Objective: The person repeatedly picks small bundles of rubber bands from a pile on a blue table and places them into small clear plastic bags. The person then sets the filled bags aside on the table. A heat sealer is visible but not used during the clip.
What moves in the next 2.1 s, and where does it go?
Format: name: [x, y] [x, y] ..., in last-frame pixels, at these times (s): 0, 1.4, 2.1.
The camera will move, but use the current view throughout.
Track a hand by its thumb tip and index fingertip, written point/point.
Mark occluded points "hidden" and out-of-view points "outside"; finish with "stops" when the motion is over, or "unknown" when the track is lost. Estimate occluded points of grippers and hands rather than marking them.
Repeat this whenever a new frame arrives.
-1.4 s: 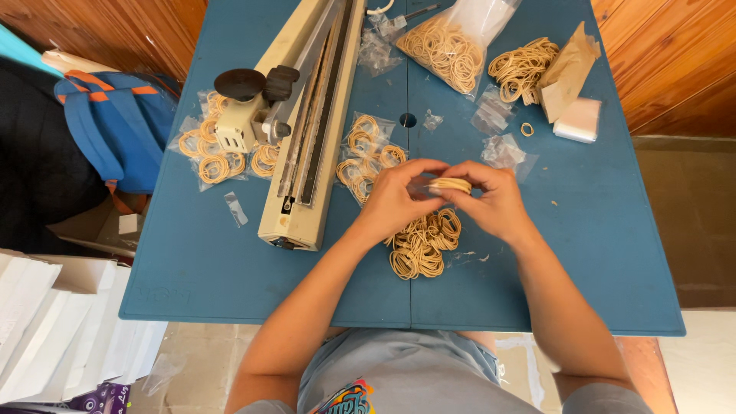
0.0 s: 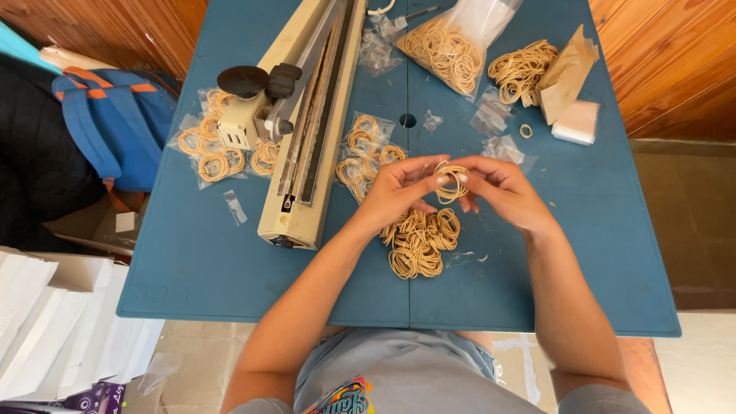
small bundle of tan rubber bands: [451, 182] [445, 179] [437, 175]
right hand: [463, 179]/[445, 167] [444, 177]/[449, 162] [443, 173]/[448, 162]

